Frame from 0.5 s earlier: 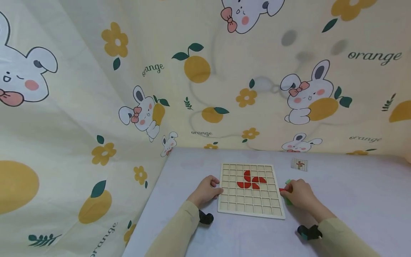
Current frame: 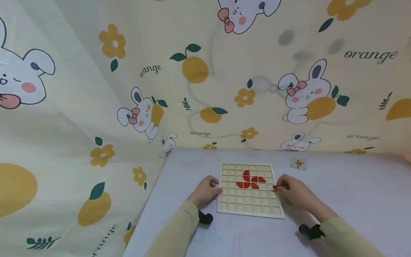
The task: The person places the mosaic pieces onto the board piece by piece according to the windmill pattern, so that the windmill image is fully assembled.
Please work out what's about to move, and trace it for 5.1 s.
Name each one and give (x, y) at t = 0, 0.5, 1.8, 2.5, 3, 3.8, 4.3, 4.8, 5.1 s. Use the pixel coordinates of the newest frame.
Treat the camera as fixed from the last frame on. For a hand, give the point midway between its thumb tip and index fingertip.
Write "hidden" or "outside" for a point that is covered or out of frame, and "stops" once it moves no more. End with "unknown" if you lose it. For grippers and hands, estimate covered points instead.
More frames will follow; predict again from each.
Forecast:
red quarter-circle mosaic tile: (275, 188) (255, 193) stops
right hand: (280, 188) (258, 191) (260, 189) (272, 184) (296, 187) (294, 188) (293, 189) stops

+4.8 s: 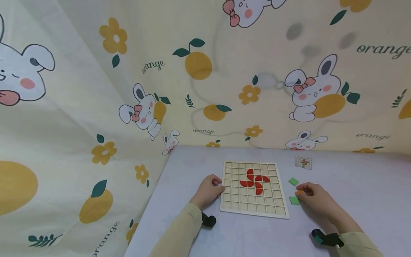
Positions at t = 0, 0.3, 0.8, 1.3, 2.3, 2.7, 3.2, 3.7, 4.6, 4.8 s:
orange square mosaic tile: (299, 192) (300, 193) (300, 194) (300, 192) (302, 193) (303, 188) (285, 179) (266, 181) (276, 184) (297, 189)
right hand: (300, 191) (300, 192) (299, 192) (299, 192) (301, 194) (302, 188) (283, 178) (266, 181) (275, 184) (295, 187)

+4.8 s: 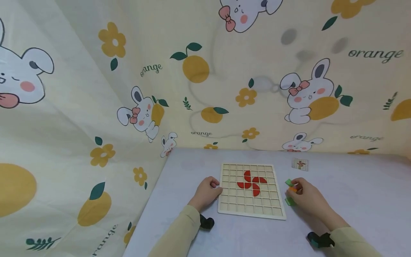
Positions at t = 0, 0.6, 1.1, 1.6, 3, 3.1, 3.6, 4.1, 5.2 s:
orange square mosaic tile: (293, 189) (296, 193) (296, 193) (296, 193) (296, 193) (296, 193) (300, 193) (300, 195) (281, 190)
green square mosaic tile: (289, 182) (287, 183) (272, 182) (251, 189) (248, 192) stops
right hand: (292, 187) (294, 187) (276, 184) (253, 192) (290, 191) (291, 189) (300, 192) (299, 194) (281, 190)

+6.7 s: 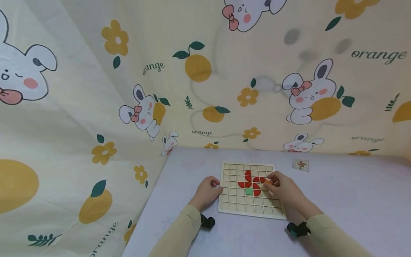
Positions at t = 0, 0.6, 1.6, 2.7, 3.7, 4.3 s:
orange square mosaic tile: (268, 182) (274, 181) (251, 196) (249, 201) stops
right hand: (268, 182) (276, 180) (253, 197) (296, 203) stops

